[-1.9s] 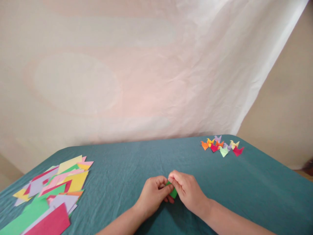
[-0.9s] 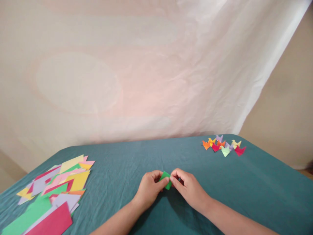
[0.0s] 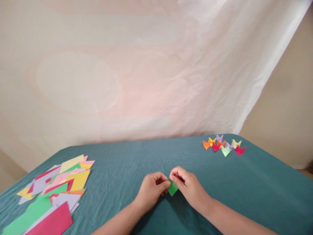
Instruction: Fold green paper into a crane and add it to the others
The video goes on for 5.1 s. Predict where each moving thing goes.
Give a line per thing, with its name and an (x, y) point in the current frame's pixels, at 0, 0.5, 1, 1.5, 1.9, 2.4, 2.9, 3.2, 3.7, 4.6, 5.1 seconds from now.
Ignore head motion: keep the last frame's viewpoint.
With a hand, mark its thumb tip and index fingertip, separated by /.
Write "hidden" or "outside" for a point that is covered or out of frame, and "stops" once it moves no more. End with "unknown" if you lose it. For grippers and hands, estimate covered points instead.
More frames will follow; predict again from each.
small folded green paper: (172, 187) (169, 178) (169, 178) (171, 173) (168, 172) (164, 172) (172, 185) (190, 214) (190, 211) (192, 210) (192, 207)
left hand: (172, 182)/(170, 185) (167, 175)/(168, 184) (167, 175)/(166, 179) (168, 176)/(167, 182) (168, 175)/(165, 181) (162, 173)/(161, 172) (164, 180)/(168, 180) (192, 231)/(189, 212) (189, 227)/(190, 214) (179, 221)/(191, 208) (186, 216)/(192, 215)
right hand: (173, 177)/(173, 181) (173, 174)/(175, 180) (171, 179)/(176, 185) (173, 172)/(175, 180) (171, 176)/(175, 183) (173, 174)/(171, 172) (178, 184)/(177, 180) (195, 208)/(193, 208) (197, 215)/(188, 205) (197, 224)/(193, 216) (195, 220)/(194, 218)

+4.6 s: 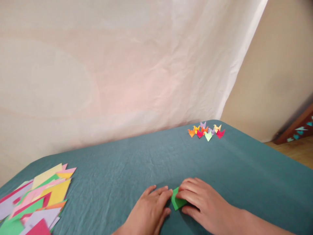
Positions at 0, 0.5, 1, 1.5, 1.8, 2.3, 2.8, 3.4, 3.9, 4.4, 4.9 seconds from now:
left hand: (167, 212)/(177, 197) (172, 206)/(178, 203) (174, 210)/(179, 204) (173, 199)/(176, 203) (173, 201)/(176, 204) (172, 198)/(174, 202) (171, 197)/(173, 201) (172, 197)/(173, 201) (170, 196)/(174, 198) (170, 208)/(183, 205) (169, 194)/(173, 196)
right hand: (183, 211)/(179, 205) (181, 208)/(180, 205) (184, 201)/(186, 207) (183, 200)/(186, 204) (183, 198)/(186, 203) (184, 197)/(186, 201) (184, 196)/(186, 201) (185, 197)/(188, 201) (184, 196)/(187, 200) (184, 196)/(183, 201) (182, 198)/(178, 204)

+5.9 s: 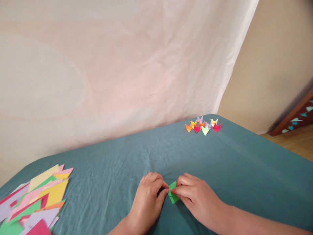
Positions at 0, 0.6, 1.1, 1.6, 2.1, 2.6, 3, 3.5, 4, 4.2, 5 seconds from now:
left hand: (167, 188)/(169, 192) (164, 195)/(177, 181) (156, 204)/(177, 196) (154, 209)/(179, 203) (171, 199)/(178, 192) (173, 194)/(173, 198) (173, 192)/(175, 198) (171, 190)/(175, 196) (172, 198)/(174, 204) (172, 194)/(173, 202) (170, 192)/(171, 199)
right hand: (177, 192)/(176, 201) (182, 202)/(173, 198) (185, 208)/(174, 197) (187, 205)/(179, 202) (186, 196)/(182, 196) (182, 197)/(183, 196) (183, 197)/(182, 194) (183, 194)/(181, 194) (184, 194)/(184, 199) (183, 193)/(185, 198) (182, 192)/(184, 197)

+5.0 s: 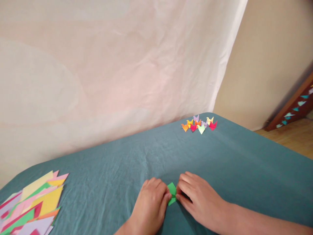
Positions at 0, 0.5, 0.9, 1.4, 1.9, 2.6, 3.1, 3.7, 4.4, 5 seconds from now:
left hand: (167, 194)/(167, 201) (166, 191)/(167, 198) (164, 192)/(165, 197) (163, 193)/(166, 197) (163, 193)/(167, 196) (164, 191)/(168, 195) (166, 201)/(170, 203) (171, 209)/(168, 210) (167, 201)/(167, 207) (167, 204)/(170, 202)
right hand: (179, 193)/(181, 198) (178, 193)/(181, 197) (180, 193)/(179, 196) (180, 199)/(179, 204) (181, 184)/(171, 187) (178, 195)/(169, 197) (174, 201)/(176, 206) (174, 199)/(176, 200) (175, 195)/(177, 198) (174, 197)/(177, 196)

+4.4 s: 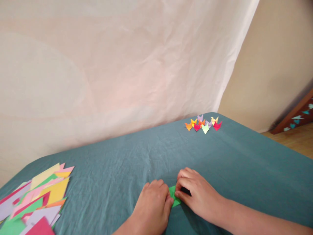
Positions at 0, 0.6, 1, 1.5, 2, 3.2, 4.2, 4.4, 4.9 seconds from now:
left hand: (170, 197)/(169, 203) (169, 200)/(172, 198) (169, 199)/(172, 199) (170, 198)/(174, 199) (169, 197)/(174, 200) (172, 206)/(172, 196) (170, 204)/(172, 193) (171, 204)/(172, 194) (168, 209)/(171, 196)
right hand: (177, 192)/(179, 195) (176, 194)/(180, 193) (180, 193)/(177, 201) (182, 203)/(176, 201) (181, 213)/(177, 208) (185, 202)/(179, 205) (182, 209)/(177, 203) (184, 203)/(178, 199) (183, 196)/(181, 199)

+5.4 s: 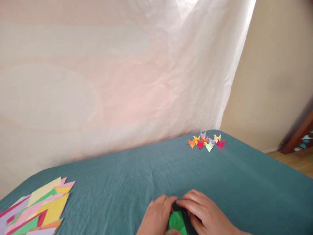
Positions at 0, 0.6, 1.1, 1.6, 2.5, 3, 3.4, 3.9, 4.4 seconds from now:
small folded green paper: (177, 223) (176, 208) (178, 210) (180, 213) (179, 212) (179, 212) (179, 210) stops
left hand: outside/(176, 201) (179, 213)/(173, 214) unknown
right hand: (191, 212)/(178, 209) (179, 220)/(184, 217) unknown

